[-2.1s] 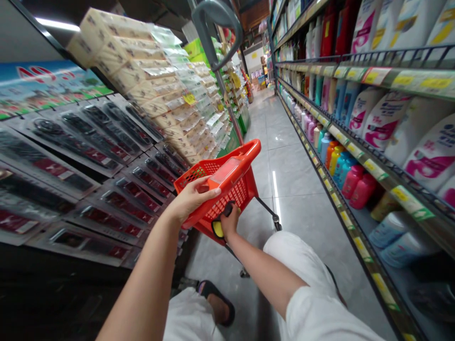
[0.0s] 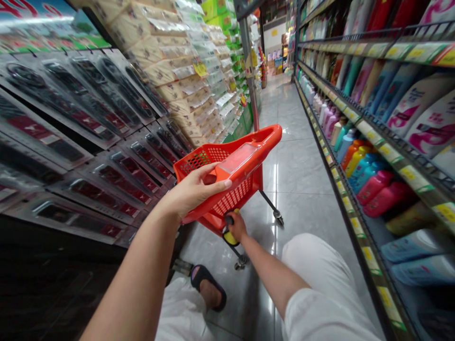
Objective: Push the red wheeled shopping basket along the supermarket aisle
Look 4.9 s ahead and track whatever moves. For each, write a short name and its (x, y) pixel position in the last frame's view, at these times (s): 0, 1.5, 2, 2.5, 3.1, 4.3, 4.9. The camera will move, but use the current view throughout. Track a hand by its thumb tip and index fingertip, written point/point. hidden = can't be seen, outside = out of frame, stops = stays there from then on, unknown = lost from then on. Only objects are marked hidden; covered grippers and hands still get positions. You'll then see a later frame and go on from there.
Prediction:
red wheeled shopping basket: (226, 185) (225, 185) (226, 185) (222, 186) (198, 191) (187, 206) (186, 206)
grey and yellow cleaning cloth: (229, 233) (207, 245) (200, 241) (199, 247) (238, 181) (226, 178) (232, 164)
left hand: (236, 184)/(232, 167) (238, 181)/(234, 166) (234, 178)/(230, 166) (210, 156)/(227, 167) (208, 163)/(222, 174) (173, 152)/(210, 174) (179, 166)/(196, 179)
right hand: (232, 221)/(229, 213) (208, 229)/(209, 221) (204, 228)/(207, 220) (198, 221)/(203, 211) (242, 194)/(233, 180) (214, 167)/(213, 162) (222, 165)/(218, 160)

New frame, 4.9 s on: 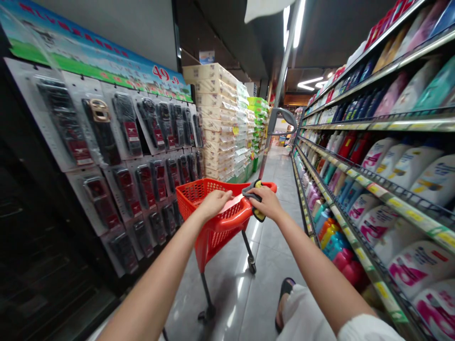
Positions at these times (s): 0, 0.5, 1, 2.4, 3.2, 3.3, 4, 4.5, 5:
red wheeled shopping basket: (219, 216) (222, 216) (227, 218) (233, 223) (230, 253) (231, 254) (236, 258) (235, 262) (233, 260)
grey and yellow cleaning cloth: (256, 200) (257, 207) (265, 208) (274, 211) (286, 215) (285, 213) (263, 198) (230, 199) (255, 202)
left hand: (229, 189)/(229, 201) (214, 207)/(217, 216) (226, 209)/(229, 214) (233, 226)/(229, 220) (234, 227)/(234, 225) (223, 221)/(222, 211) (204, 229)/(203, 228) (199, 238)/(200, 236) (199, 232)/(198, 232)
right hand: (250, 198)/(247, 194) (252, 209)/(247, 206) (261, 216)/(257, 210) (263, 216)/(261, 214) (269, 220)/(273, 223) (269, 219)/(273, 222) (252, 199)/(257, 192) (224, 206)/(219, 201) (249, 206)/(247, 203)

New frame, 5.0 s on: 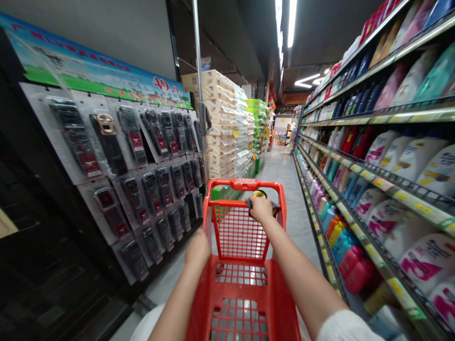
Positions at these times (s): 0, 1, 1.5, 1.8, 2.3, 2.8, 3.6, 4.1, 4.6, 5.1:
red wheeled shopping basket: (242, 260) (243, 248) (241, 250) (239, 251) (241, 253) (241, 251) (244, 249) (245, 249) (242, 248) (240, 247)
grey and yellow cleaning cloth: (259, 202) (260, 176) (246, 178) (223, 179) (218, 197) (226, 179) (278, 185) (283, 210) (269, 182) (225, 177)
left hand: (207, 234)/(205, 235) (207, 214)/(207, 214) (207, 215)/(208, 215) (207, 217)/(208, 216) (207, 215)/(210, 216) (208, 214)/(211, 217) (211, 212)/(213, 214) (211, 211)/(212, 214) (210, 212)/(212, 215) (207, 213)/(210, 215)
right hand: (254, 206)/(252, 203) (252, 177)/(253, 178) (239, 184)/(236, 178) (219, 188)/(213, 182) (221, 216)/(206, 211) (222, 187)/(215, 182) (276, 186)/(272, 184) (290, 213)/(278, 210) (265, 182)/(263, 179) (221, 183)/(217, 180)

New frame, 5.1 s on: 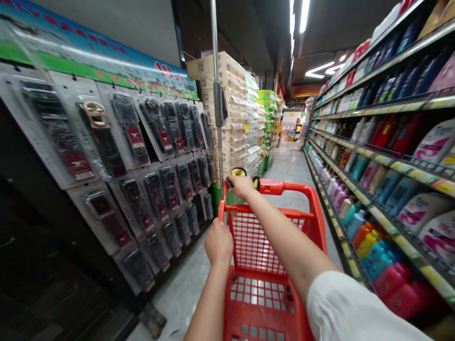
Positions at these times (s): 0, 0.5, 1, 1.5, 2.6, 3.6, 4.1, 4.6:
grey and yellow cleaning cloth: (240, 177) (235, 198) (270, 189) (251, 179) (318, 189) (319, 209) (312, 210) (269, 207)
right hand: (235, 186)/(230, 181) (235, 215)/(222, 200) (272, 202)/(259, 195) (246, 183)/(242, 181) (313, 188)/(308, 187) (319, 219)/(303, 204) (312, 214)/(297, 190) (259, 211)/(254, 209)

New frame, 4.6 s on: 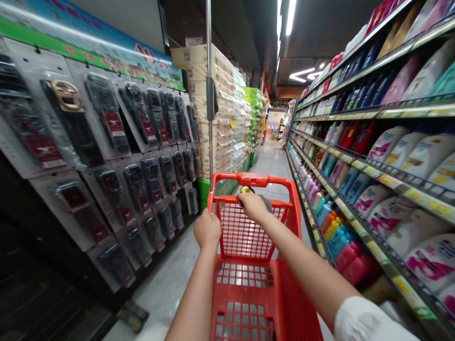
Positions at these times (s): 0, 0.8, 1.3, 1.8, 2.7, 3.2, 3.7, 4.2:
grey and yellow cleaning cloth: (252, 198) (227, 198) (269, 201) (290, 184) (224, 176) (218, 190) (214, 99) (210, 124)
left hand: (210, 215)/(213, 214) (212, 215)/(214, 214) (213, 214)/(214, 214) (212, 214)/(213, 213) (211, 217)/(212, 216) (210, 216)/(213, 215) (209, 212)/(208, 204) (204, 210)/(209, 205)
right hand: (243, 202)/(238, 201) (224, 205)/(223, 198) (270, 209)/(263, 198) (288, 179)/(289, 180) (220, 182)/(214, 177) (218, 195)/(213, 182) (211, 112)/(216, 85) (211, 144)/(203, 123)

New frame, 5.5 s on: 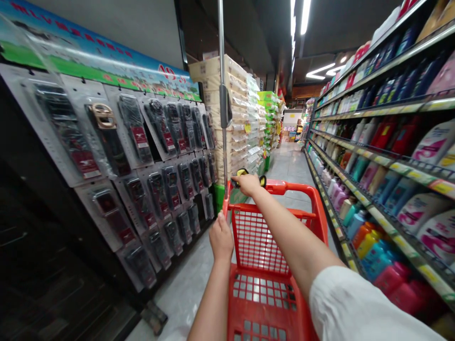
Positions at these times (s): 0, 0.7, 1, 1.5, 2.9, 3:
grey and yellow cleaning cloth: (245, 178) (268, 183) (273, 183) (299, 184) (262, 206) (247, 200)
left hand: (220, 215)/(224, 212) (228, 221)/(226, 207) stops
right hand: (241, 185)/(232, 180) (273, 189)/(263, 183) (270, 189)/(261, 181) (303, 190)/(293, 180) (256, 210)/(250, 206) (243, 208)/(237, 204)

